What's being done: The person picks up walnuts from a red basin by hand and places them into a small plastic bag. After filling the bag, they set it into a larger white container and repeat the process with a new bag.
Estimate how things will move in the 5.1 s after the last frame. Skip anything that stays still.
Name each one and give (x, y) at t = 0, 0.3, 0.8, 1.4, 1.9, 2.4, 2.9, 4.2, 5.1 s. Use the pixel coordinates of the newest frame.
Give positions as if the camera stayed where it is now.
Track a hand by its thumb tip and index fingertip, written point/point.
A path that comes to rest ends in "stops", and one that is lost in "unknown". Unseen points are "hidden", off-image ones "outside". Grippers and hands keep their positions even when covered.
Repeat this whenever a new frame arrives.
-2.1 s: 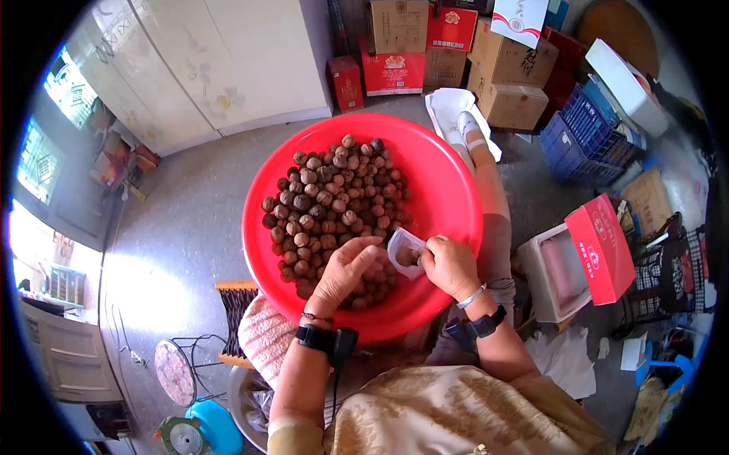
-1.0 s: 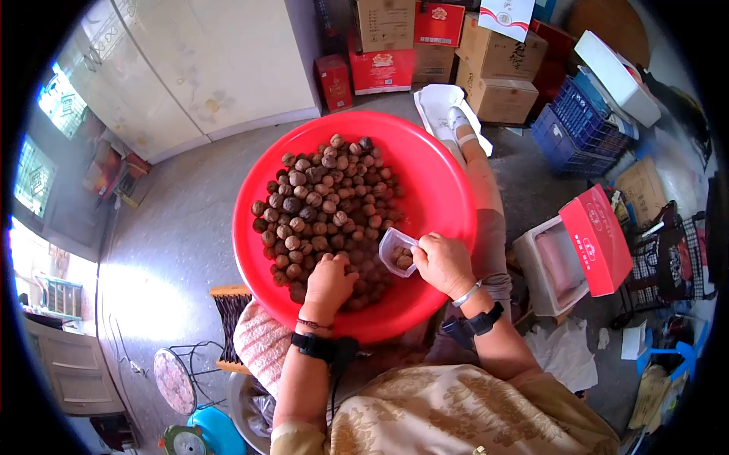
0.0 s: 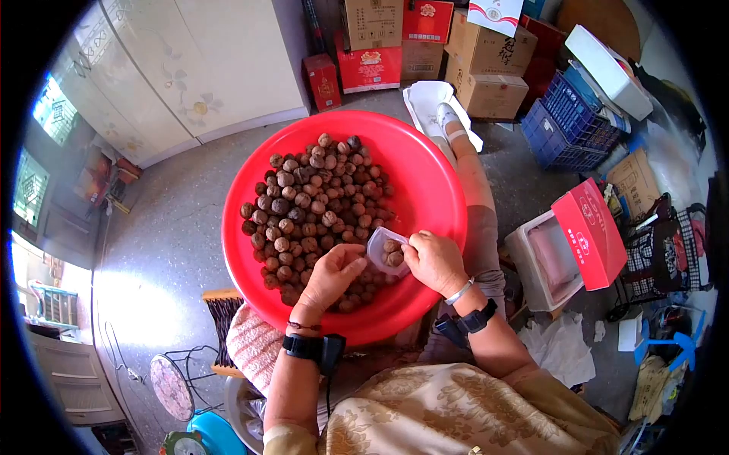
small clear plastic bag: (388, 251) (394, 241) (408, 228) (400, 235) (405, 232) stops
left hand: (363, 258)/(363, 246) (361, 263)/(360, 256) (357, 265)/(357, 259) (357, 268)/(358, 263) (362, 278)/(360, 268) (390, 285)/(399, 266) (394, 273)/(401, 259) (378, 221)/(365, 221) (382, 265)/(382, 257)
right hand: (407, 244)/(417, 247) (415, 229)/(426, 237) (432, 210)/(438, 220) (419, 224)/(428, 228) (426, 222)/(432, 225) stops

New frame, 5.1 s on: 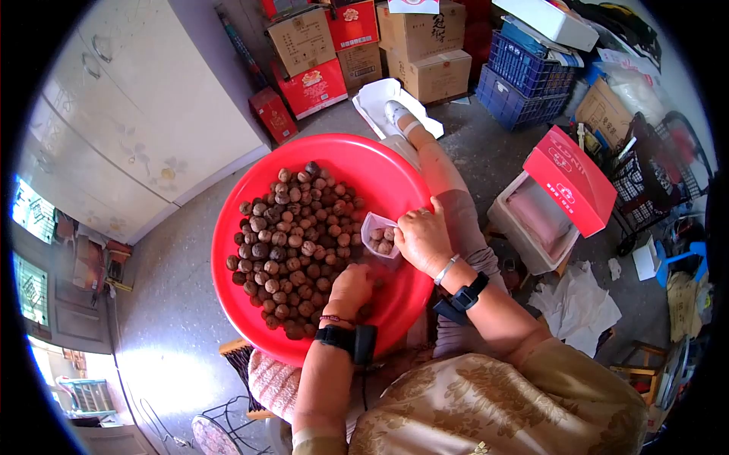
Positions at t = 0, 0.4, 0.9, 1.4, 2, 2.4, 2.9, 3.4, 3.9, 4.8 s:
brown walnut: hidden hidden hidden hidden hidden hidden (345, 245) (355, 233) hidden hidden
left hand: (370, 277)/(369, 269) (380, 288)/(389, 274) (379, 287)/(383, 275) (380, 289)/(386, 275) (381, 288)/(386, 275) (383, 289)/(388, 277) (355, 246)/(343, 238) (361, 236)/(357, 223) (350, 234)/(345, 225) (378, 283)/(387, 268)

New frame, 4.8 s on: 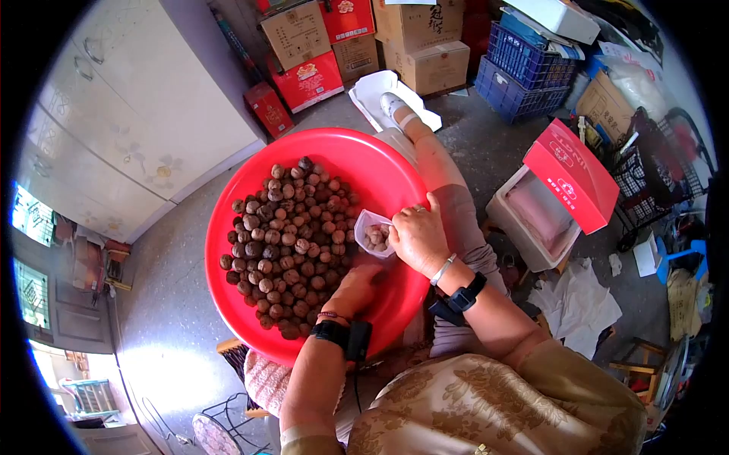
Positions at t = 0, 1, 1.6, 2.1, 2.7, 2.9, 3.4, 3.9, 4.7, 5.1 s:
small clear plastic bag: (374, 234) (375, 235) (377, 238) (378, 238) (373, 239) (373, 241) (369, 251) (250, 315) outside outside
brown walnut: hidden (350, 257) (345, 229) (357, 231) hidden hidden hidden hidden hidden hidden
left hand: (374, 281)/(383, 266) (363, 259)/(354, 245) (351, 234)/(341, 219) (359, 239)/(348, 222) (364, 244)/(364, 242) (371, 240)/(378, 242) (365, 238)/(366, 244) (238, 313)/(237, 312) outside outside
right hand: (394, 223)/(401, 226) (394, 223)/(401, 226) (395, 225)/(400, 226) (393, 225)/(401, 226) (380, 245)/(389, 246) (384, 253)/(391, 253) (369, 246)/(378, 242) (379, 228)/(397, 225) (379, 233)/(395, 230) (376, 235)/(395, 231)

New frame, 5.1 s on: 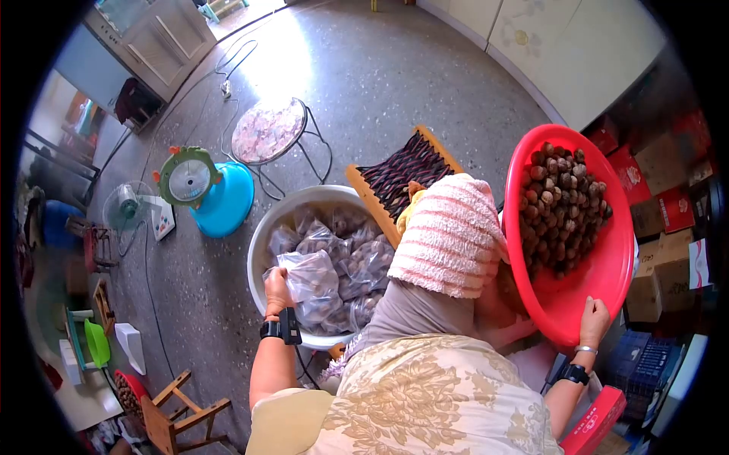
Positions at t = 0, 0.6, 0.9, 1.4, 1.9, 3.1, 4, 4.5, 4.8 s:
small clear plastic bag: (309, 279) (326, 236) (325, 209) (321, 205) (327, 204) hidden hidden hidden hidden
small clear plastic bag: hidden hidden hidden hidden hidden hidden (585, 403) (601, 396) (641, 367)
red plastic basin of walnuts: (568, 235) (569, 236) (569, 237) (568, 237) (563, 236) (572, 243) (581, 248) stops
left hand: (279, 265)/(288, 270) (302, 220)/(306, 224) (301, 196)/(304, 195) (338, 218)/(326, 198) (325, 210)/(317, 190) (546, 202)/(553, 196) (548, 224)/(550, 224) (545, 223)/(548, 222) (553, 227)/(556, 227)
right hand: (591, 294)/(592, 307) (591, 296)/(591, 307) (590, 297)/(591, 308) (590, 297)/(591, 309) (591, 294)/(592, 305) (615, 355)/(612, 356) (583, 412)/(579, 413) (600, 405)/(598, 403) (632, 378)/(632, 378)

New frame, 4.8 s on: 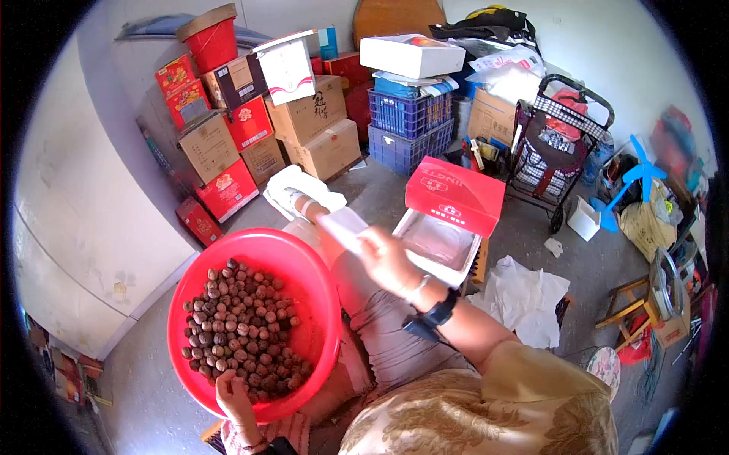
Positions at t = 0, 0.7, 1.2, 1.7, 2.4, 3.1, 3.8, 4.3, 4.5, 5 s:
small clear plastic bag: (344, 229) (274, 327) (276, 338) (278, 340) (284, 324) (284, 335) stops
left hand: (236, 376)/(235, 371) (285, 351)/(287, 346) (278, 348)/(280, 352) (265, 354)/(268, 358) (294, 372)/(287, 375) (270, 336)/(269, 332) (292, 365)/(291, 364) (292, 367)/(293, 370) (294, 366)/(290, 368) (266, 334)/(258, 330)
right hand: (358, 240)/(359, 236) (297, 350)/(300, 345) (292, 337)/(294, 334) (288, 333)/(293, 330) (285, 330)/(300, 325) (286, 325)/(297, 321) stops

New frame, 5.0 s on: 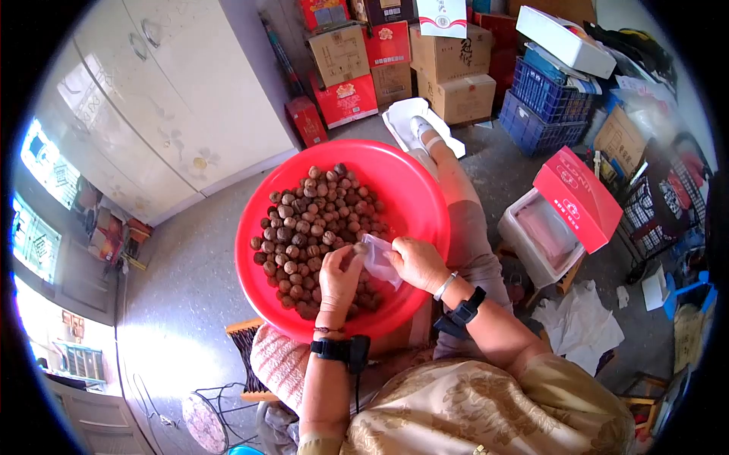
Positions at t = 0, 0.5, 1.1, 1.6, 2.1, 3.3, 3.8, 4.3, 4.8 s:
left hand: (359, 253)/(350, 246) (366, 277)/(367, 276) (380, 294)/(390, 285) (382, 294)/(394, 274) (379, 294)/(382, 288) (361, 250)/(364, 245) (363, 263)/(361, 256) (378, 291)/(388, 274) (384, 293)/(391, 279)

